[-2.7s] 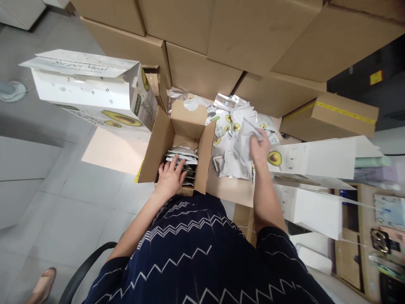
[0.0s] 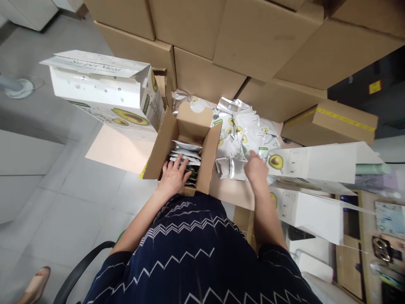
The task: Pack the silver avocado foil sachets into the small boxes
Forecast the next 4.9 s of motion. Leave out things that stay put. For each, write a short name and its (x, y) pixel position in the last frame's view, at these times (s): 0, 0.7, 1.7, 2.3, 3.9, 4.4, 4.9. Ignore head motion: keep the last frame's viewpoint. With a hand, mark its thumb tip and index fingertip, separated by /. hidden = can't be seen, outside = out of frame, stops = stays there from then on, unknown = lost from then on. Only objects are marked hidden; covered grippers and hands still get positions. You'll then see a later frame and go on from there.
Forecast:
silver avocado foil sachet: (244, 156) (184, 133) (187, 139) (189, 141) hidden hidden hidden
right hand: (250, 161)/(248, 153) (196, 135)/(189, 129) (200, 140)/(197, 140) (241, 123)/(235, 126) unknown

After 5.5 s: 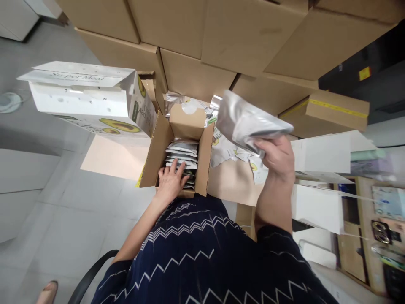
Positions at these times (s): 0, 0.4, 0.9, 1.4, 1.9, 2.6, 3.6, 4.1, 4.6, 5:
silver avocado foil sachet: (248, 123) (181, 133) (182, 142) (185, 141) hidden hidden hidden hidden hidden hidden
silver avocado foil sachet: hidden hidden hidden (222, 151) (223, 149) (252, 116) (181, 140) (181, 142) stops
left hand: (187, 176)/(184, 163) (187, 176)/(184, 163) (187, 176)/(184, 163) (186, 176)/(184, 164) (186, 176)/(184, 164) (186, 176)/(184, 164) (186, 171)/(182, 160) (183, 168)/(183, 156) (179, 174)/(188, 166) (185, 174)/(185, 166)
right hand: (254, 140)/(250, 134) (190, 135)/(183, 138) (191, 141)/(188, 140) (226, 113)/(223, 109) (211, 161)/(212, 148) (260, 126)/(254, 114) (191, 141)/(190, 140) unknown

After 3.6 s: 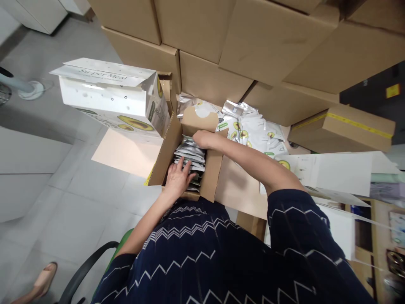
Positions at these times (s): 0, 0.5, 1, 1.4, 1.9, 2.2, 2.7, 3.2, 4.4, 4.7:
silver avocado foil sachet: hidden hidden hidden hidden hidden hidden (267, 164) (222, 103) (192, 139) (192, 138)
left hand: (193, 173)/(190, 162) (190, 169)/(191, 158) (185, 175)/(196, 168) (192, 176)/(192, 167) stops

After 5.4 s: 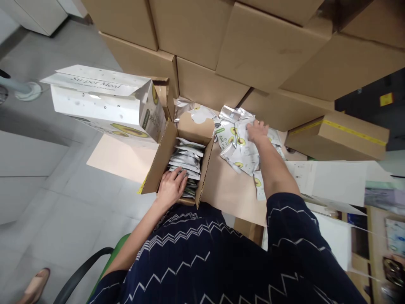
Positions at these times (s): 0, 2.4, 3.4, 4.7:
small brown cardboard box with yellow tape: (184, 162) (184, 162) (185, 171) (185, 169)
silver avocado foil sachet: (248, 135) (189, 146) (193, 149) hidden
left hand: (185, 178)/(187, 172) (180, 183)/(182, 175) (158, 205)/(164, 191) (180, 198)/(176, 180)
right hand: (250, 134)/(248, 128) (192, 147)/(195, 145) unknown

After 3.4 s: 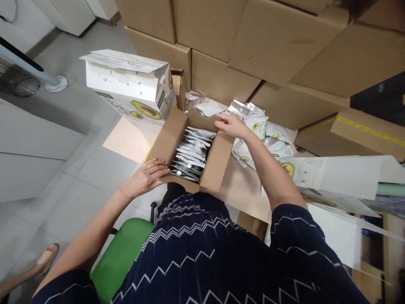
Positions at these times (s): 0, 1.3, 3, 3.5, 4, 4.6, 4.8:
small brown cardboard box with yellow tape: (192, 155) (192, 152) hidden (139, 139) stops
small white avocado-print box: (329, 180) (329, 180) (329, 180) (334, 166) (202, 151) (204, 158) (207, 153)
left hand: (164, 182)/(171, 170) (185, 177)/(183, 159) unknown

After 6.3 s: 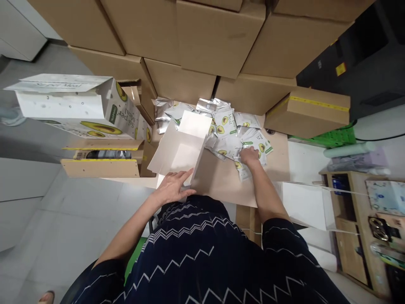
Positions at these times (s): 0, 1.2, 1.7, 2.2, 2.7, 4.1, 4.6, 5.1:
silver avocado foil sachet: (244, 165) (183, 179) (186, 184) (187, 184) (187, 185) (189, 186) (185, 185) (188, 181)
silver avocado foil sachet: (225, 122) (225, 122) (225, 122) (222, 124) (220, 111) (189, 178) (185, 180) (188, 176)
left hand: (192, 189)/(194, 168) (178, 186)/(179, 175) (183, 184)/(183, 178) (183, 184)/(184, 179) (183, 184)/(185, 178) (186, 186)/(187, 179) (186, 183)/(181, 168) (186, 182)/(181, 182)
right hand: (243, 156)/(241, 155) (178, 171)/(176, 169) (219, 128)/(228, 120) (225, 137)/(228, 127) (230, 122)/(226, 118) (179, 180)/(181, 180) (189, 188)/(185, 185) (209, 133)/(207, 136)

